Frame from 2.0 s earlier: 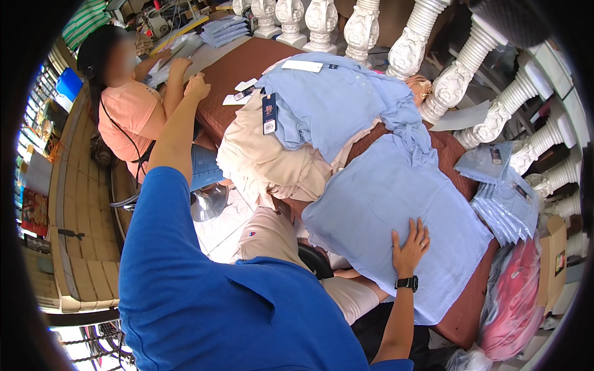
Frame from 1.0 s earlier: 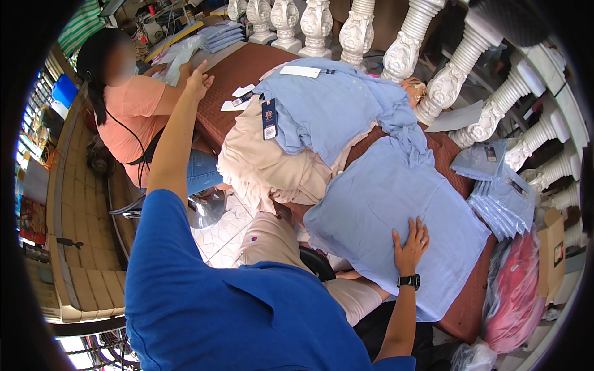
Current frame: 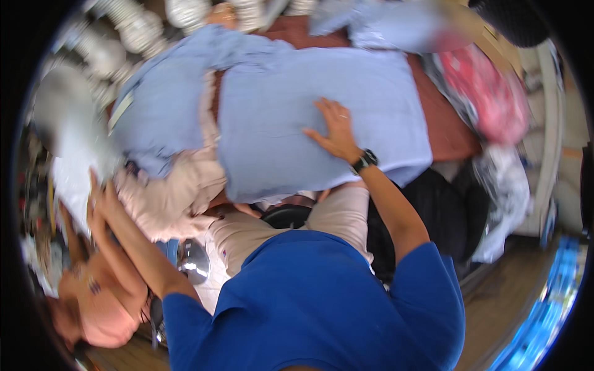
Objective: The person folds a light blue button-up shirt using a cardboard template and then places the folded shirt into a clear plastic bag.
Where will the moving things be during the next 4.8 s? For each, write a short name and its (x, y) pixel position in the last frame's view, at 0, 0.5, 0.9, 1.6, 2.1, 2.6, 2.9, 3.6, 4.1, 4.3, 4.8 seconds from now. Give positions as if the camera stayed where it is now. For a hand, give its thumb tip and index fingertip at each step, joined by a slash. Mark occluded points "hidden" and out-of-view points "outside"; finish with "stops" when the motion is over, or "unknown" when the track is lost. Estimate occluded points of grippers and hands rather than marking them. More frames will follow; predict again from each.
stack of clear plastic bags with white inserts: (82, 162) (227, 110) (417, 174) (441, 232) (439, 233) (444, 224) (450, 230) stops
clear plastic bag: hidden hidden hidden hidden hidden hidden (448, 225) (323, 170) (313, 142) (315, 147) (316, 152)
cardboard template sheet: hidden hidden hidden hidden hidden hidden (447, 226) (322, 177) (318, 154) (331, 160) (338, 155)
left hand: (109, 177)/(92, 168) (212, 161)/(218, 153) (392, 206)/(386, 191) (341, 212)/(342, 209) (336, 202)/(336, 200) (246, 222)/(240, 222) (271, 217)/(270, 214) (299, 104)/(327, 121) (284, 121)/(283, 102) (263, 108)/(251, 81) (276, 116)/(279, 103)
right hand: (309, 132)/(320, 104) (410, 97)/(343, 93) (440, 179)/(440, 158) (462, 230)/(467, 225) (461, 230)/(471, 222) (454, 202)/(464, 195) (417, 216)/(435, 204) (366, 218)/(349, 205) (347, 122)/(347, 113) (336, 120)/(330, 110) (292, 108)/(291, 103)

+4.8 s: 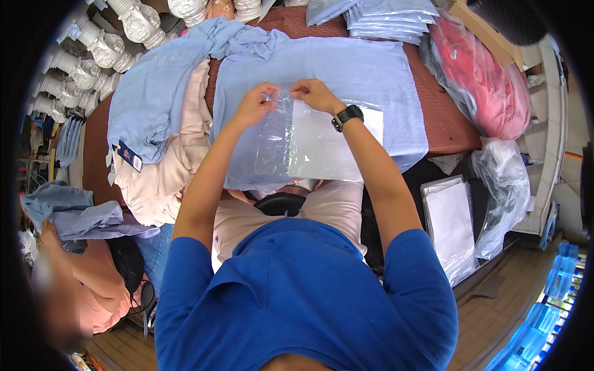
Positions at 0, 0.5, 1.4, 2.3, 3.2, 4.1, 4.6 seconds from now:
left hand: (276, 102)/(280, 90) (276, 98)/(277, 94) (288, 116)/(274, 120) (275, 131)/(268, 140) (255, 150)/(250, 158) (285, 127)/(288, 122) (294, 125)/(285, 115)
right hand: (293, 95)/(293, 90) (289, 95)/(290, 99) (290, 99)/(295, 100) (290, 98)/(296, 99) (291, 97)/(296, 99) (381, 141)/(390, 137) (389, 125)/(389, 130)

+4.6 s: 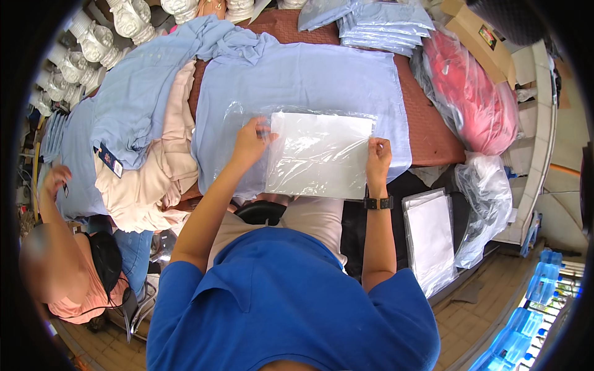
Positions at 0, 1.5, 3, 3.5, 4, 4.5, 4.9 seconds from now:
clear plastic bag: (304, 153) (389, 18) (373, 9) (378, 131) stops
cardboard template sheet: (320, 155) (249, 135) (249, 138) (257, 99) (261, 118) (240, 115) (237, 116)
left hand: (276, 134)/(267, 123) (200, 143)/(191, 138) (201, 144)/(190, 138) (198, 95)/(189, 83) (207, 138)/(213, 126) (195, 131)/(198, 116) (314, 198)/(325, 182)
right hand: (373, 137)/(372, 142) (427, 4)/outside outside (310, 67)/(312, 49) (318, 121)/(309, 114) (313, 129)/(312, 122) (305, 128)/(302, 122)

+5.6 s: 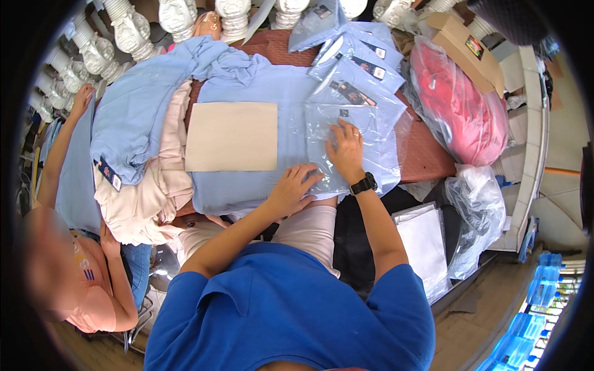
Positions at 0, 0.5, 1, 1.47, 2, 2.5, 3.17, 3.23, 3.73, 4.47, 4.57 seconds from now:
clear plastic bag: (353, 144) (272, 103) (236, 130) stops
bagged folded light blue shirt: (342, 148) (340, 148) (338, 149) (341, 149) (333, 136) (331, 137) (350, 134) (350, 133) (330, 143) (332, 116) (333, 105)
bagged folded light blue shirt: (357, 93) (357, 93) (357, 93) (357, 93) (369, 102) (369, 101) (377, 91) (376, 91) (340, 142) (337, 118) (338, 108)
left hand: (313, 196)/(324, 176) (318, 200)/(324, 178) (284, 204)/(286, 181) (320, 156)/(307, 145) (315, 142)/(315, 137) (306, 140)/(312, 138) (312, 129)/(322, 128) (313, 128)/(318, 125) (314, 132)/(301, 117) (310, 112)/(309, 105) (312, 102)/(312, 97)
right hand: (331, 140)/(335, 125) (241, 122)/(235, 113) (281, 140)/(294, 107) (360, 142)/(377, 141) (372, 102)/(388, 86) (381, 102)/(390, 90) (392, 139)/(397, 144) (393, 138)/(393, 141) (371, 172)/(370, 162) (338, 146)/(346, 134) (339, 136)/(348, 125)

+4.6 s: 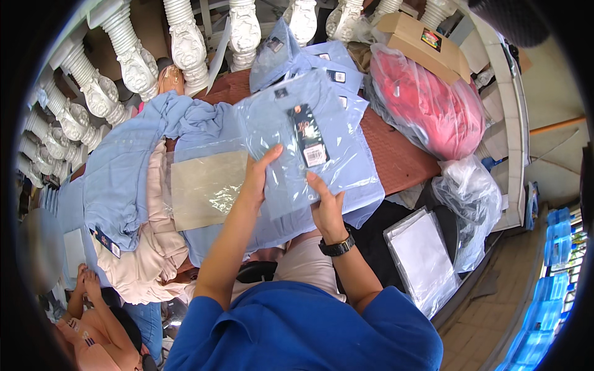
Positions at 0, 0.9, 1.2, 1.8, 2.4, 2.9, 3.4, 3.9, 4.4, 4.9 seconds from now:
bagged folded light blue shirt: (302, 144) (227, 163) (233, 181) (309, 173) (312, 181) (312, 181) (312, 181) (312, 181) (312, 177) (308, 175)
bagged folded light blue shirt: (304, 148) (261, 163) (268, 174) (308, 178) (312, 184) (312, 184) (312, 184) (312, 184) (312, 181) (307, 179)
bagged folded light blue shirt: (343, 102) (320, 111) (326, 94) (324, 94) (340, 113) (353, 110) (338, 56) (328, 56) stops
left hand: (280, 146)/(280, 139) (200, 178)/(220, 167) (207, 195)/(225, 187) (303, 179)/(283, 173) (315, 144)/(332, 142) (328, 109)/(335, 107) (335, 73)/(341, 81) (325, 69)/(335, 82) (338, 91)/(337, 97) (286, 151)/(276, 141)
right hand: (312, 175)/(319, 161) (350, 107)/(353, 105) (356, 89)/(361, 88) (351, 78)/(361, 81) (386, 103)/(383, 103) (379, 132)/(387, 113) (368, 63)/(373, 51) (339, 113)/(347, 100) (343, 183)/(360, 182) (347, 197)/(347, 202)

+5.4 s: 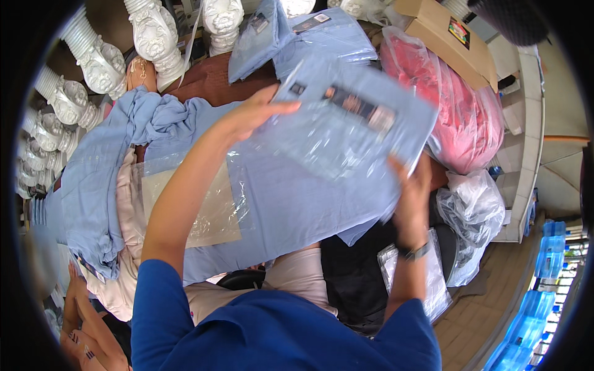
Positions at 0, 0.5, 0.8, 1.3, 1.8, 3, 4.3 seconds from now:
clear plastic bag: (197, 199) (197, 199) (197, 199) (197, 199) (197, 199) (170, 199) (340, 16)
bagged folded light blue shirt: (348, 121) (346, 20) (339, 26) (335, 24) (331, 32) stops
bagged folded light blue shirt: (345, 128) (349, 33) (342, 37) (339, 36) (332, 45) stops
left hand: (301, 105)/(304, 95) (326, 30)/(333, 36) (322, 42)/(324, 43) (319, 49)/(317, 53) (276, 234)/(276, 220) (118, 184)/(113, 184) outside
right hand: (392, 162)/(406, 141) (380, 18)/(383, 18) (353, 34)/(356, 38) (340, 35)/(364, 44) (308, 118)/(323, 107) (225, 202)/(225, 188) outside

